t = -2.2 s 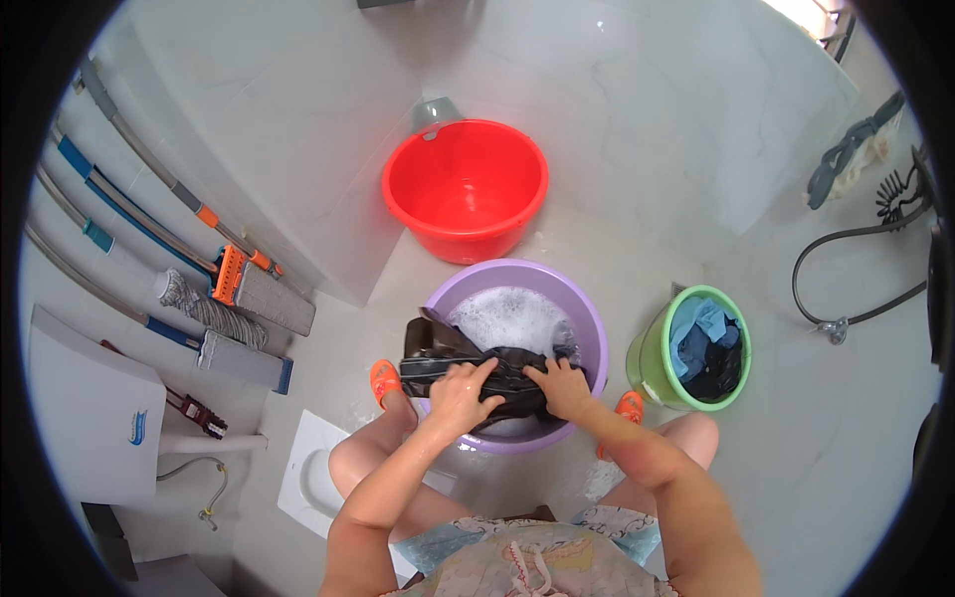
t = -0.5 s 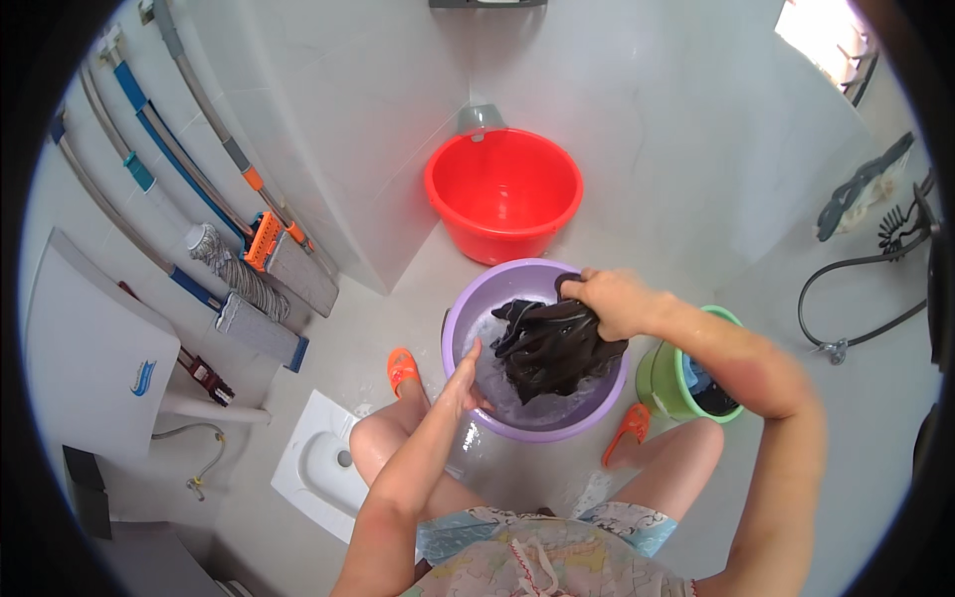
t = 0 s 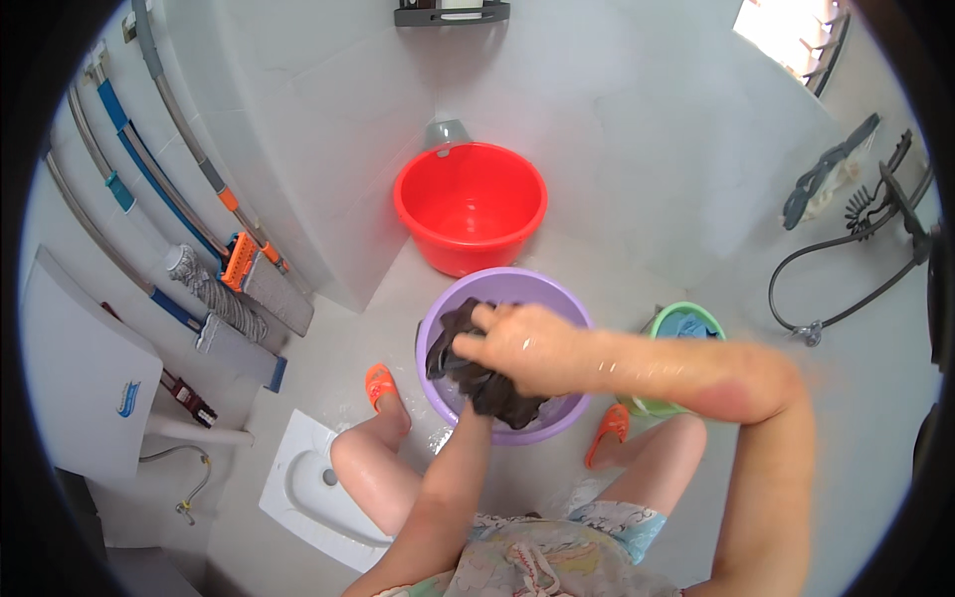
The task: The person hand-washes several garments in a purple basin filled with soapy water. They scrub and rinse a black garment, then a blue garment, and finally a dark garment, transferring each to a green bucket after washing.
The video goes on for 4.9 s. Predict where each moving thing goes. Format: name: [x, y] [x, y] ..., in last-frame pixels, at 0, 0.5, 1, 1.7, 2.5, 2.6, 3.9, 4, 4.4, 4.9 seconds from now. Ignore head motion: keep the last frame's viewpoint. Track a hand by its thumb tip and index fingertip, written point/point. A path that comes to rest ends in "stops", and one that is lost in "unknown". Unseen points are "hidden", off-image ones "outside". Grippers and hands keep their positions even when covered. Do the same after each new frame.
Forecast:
dark garment with white stripes: [486, 379] [518, 362] [531, 336] [573, 358] [533, 349] [532, 348] [526, 327] [528, 328] [561, 350] [562, 348]
left hand: [473, 337]/[502, 329] [473, 343]/[496, 332] [492, 343]/[507, 334] [564, 393]/[563, 372] [504, 330]/[518, 325] [496, 324]/[510, 321] [483, 299]/[487, 292] [488, 302]/[494, 290] [548, 368]/[547, 328] [578, 375]/[577, 366]
right hand: [515, 374]/[476, 350] [569, 382]/[563, 340] [589, 307]/[577, 309] [549, 331]/[559, 323] [549, 330]/[546, 333] [556, 327]/[554, 328] [616, 334]/[592, 325] [612, 334]/[589, 325] [569, 344]/[558, 336] [550, 337]/[534, 330]

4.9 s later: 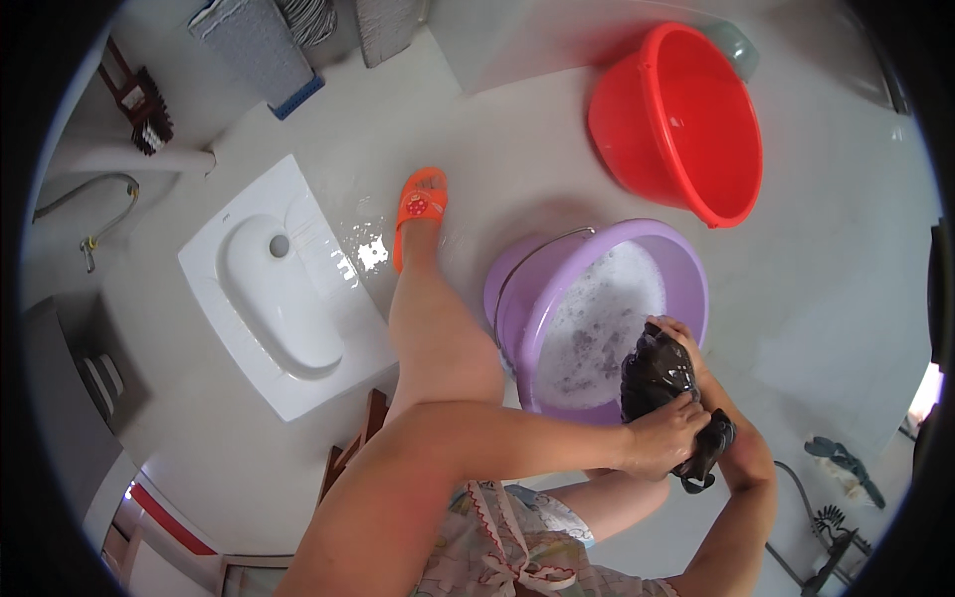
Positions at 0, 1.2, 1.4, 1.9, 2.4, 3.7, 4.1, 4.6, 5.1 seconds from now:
dark garment with white stripes: [667, 393] [670, 376] [663, 383] [651, 387] [644, 371] [631, 396] [683, 434] [684, 555] hidden
left hand: [673, 459]/[677, 446] [685, 436]/[692, 415] [679, 462]/[684, 450] [665, 461]/[667, 456] [665, 372]/[671, 363] [652, 356]/[655, 352] [656, 395]/[664, 404] [367, 434]/[495, 433] outside/[319, 592]
right hand: [652, 346]/[645, 322] [703, 427]/[690, 419] [706, 422]/[695, 415] [643, 317]/[644, 328] [683, 366]/[658, 351] [693, 418]/[665, 394] [760, 415]/[725, 400] unknown

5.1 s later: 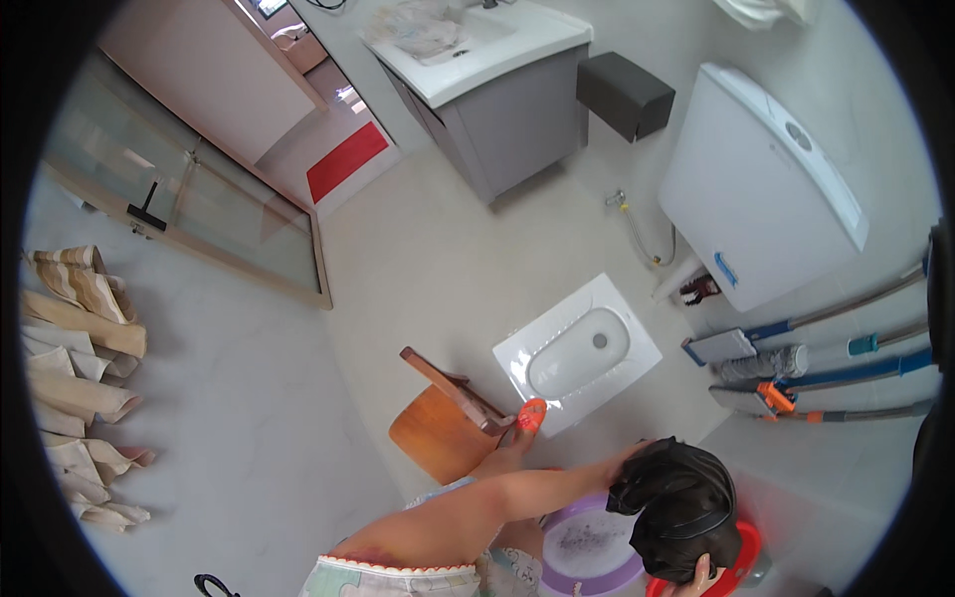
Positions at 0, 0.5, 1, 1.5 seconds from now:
dark garment with white stripes: [679, 504] [631, 275] [450, 49] [458, 73]
left hand: [654, 444]/[672, 448] [549, 217]/[581, 212] [416, 87]/[430, 95] [549, 282]/[545, 285]
right hand: [698, 551]/[719, 537] [693, 327]/[715, 314] [472, 63]/[494, 49] [550, 250]/[555, 230]

